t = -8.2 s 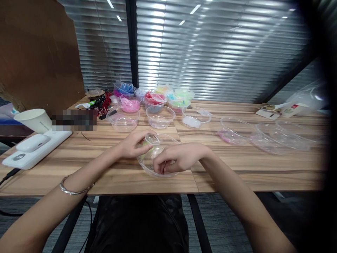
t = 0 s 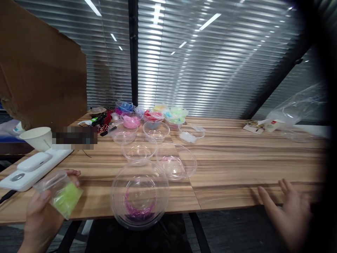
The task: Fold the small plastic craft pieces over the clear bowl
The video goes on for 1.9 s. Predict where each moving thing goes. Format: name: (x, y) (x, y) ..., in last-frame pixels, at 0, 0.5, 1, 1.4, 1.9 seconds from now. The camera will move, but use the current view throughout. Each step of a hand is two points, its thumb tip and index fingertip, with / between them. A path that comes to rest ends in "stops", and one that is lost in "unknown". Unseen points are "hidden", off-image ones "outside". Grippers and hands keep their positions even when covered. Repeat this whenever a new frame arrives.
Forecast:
small plastic bag of green beads: hidden (80, 192) (101, 207) (125, 210) (138, 197)
clear bowl with magenta beads: (140, 195) (140, 195) (142, 195) (169, 174) (177, 154)

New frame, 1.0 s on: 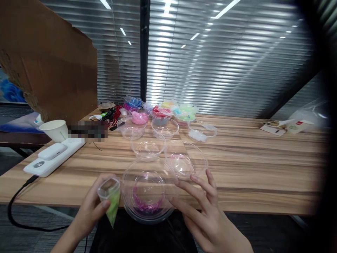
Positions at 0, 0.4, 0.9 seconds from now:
small plastic bag of green beads: (111, 199) (134, 203) (146, 192)
clear bowl with magenta beads: (149, 190) (177, 172) (187, 152)
left hand: (109, 194)/(113, 180) (136, 208)/(141, 186) (148, 197)/(148, 178)
right hand: (191, 209)/(171, 202) (194, 190)/(185, 182) (187, 195)/(179, 185)

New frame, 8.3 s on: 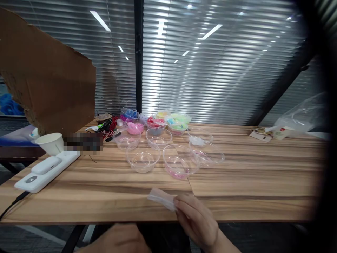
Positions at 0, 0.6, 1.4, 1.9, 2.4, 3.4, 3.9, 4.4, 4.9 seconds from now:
small clear zip bag: (162, 199) (140, 190) (146, 185) (137, 197) hidden hidden hidden (137, 169) (123, 150)
left hand: (136, 246)/(149, 240) (151, 205)/(143, 182) (149, 191)/(147, 178) (146, 180)/(152, 185) (149, 179)/(156, 184) unknown
right hand: (181, 208)/(172, 203) (147, 197)/(136, 194) (148, 185)/(151, 194) (137, 197)/(129, 186) (145, 182)/(136, 179) (144, 190)/(142, 162) (149, 180)/(146, 160) (145, 180)/(136, 167) (143, 175)/(140, 160)

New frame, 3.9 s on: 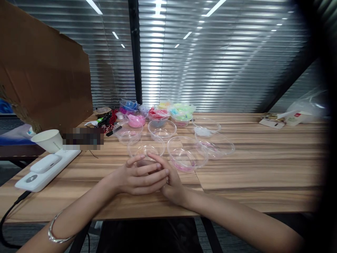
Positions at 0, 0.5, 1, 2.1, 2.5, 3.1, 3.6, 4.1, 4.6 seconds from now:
clear bowl with gold beads: (147, 149) (147, 149) (148, 151) (151, 169) stops
small clear zip bag: hidden (139, 165) (123, 145) (140, 147) (143, 148) (144, 155) (146, 158) stops
left hand: (151, 178)/(158, 185) (149, 178)/(156, 183) (135, 150)/(120, 135) (148, 148)/(144, 140) (150, 149)/(148, 139) (151, 159)/(150, 144) (152, 164)/(152, 149) stops
right hand: (153, 176)/(149, 156) (149, 176)/(138, 163) (146, 170)/(142, 155) (145, 180)/(141, 181) (146, 178)/(147, 184) (155, 162)/(154, 162) (147, 147)/(146, 150) (146, 151)/(144, 154) (147, 150)/(139, 155)

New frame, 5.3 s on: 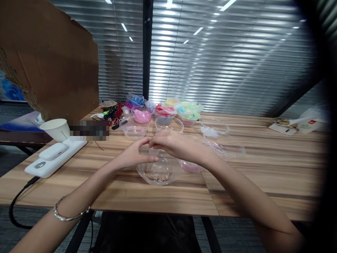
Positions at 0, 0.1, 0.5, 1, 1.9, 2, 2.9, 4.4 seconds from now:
small clear zip bag: (153, 154) (153, 154) (153, 154) (153, 154) (153, 154) (153, 154) (153, 153) (151, 145)
left hand: (159, 159)/(160, 144) (159, 159)/(160, 143) (159, 160)/(160, 143) (160, 159)/(160, 143) (160, 160)/(159, 146) (160, 160)/(159, 145) (159, 159)/(159, 143) (157, 148)/(155, 137)
right hand: (155, 147)/(148, 151) (155, 147)/(150, 151) (154, 149)/(152, 152) (154, 148)/(148, 150) (155, 149)/(151, 154) (155, 149)/(151, 153) (155, 147)/(151, 151) (154, 175)/(145, 175)

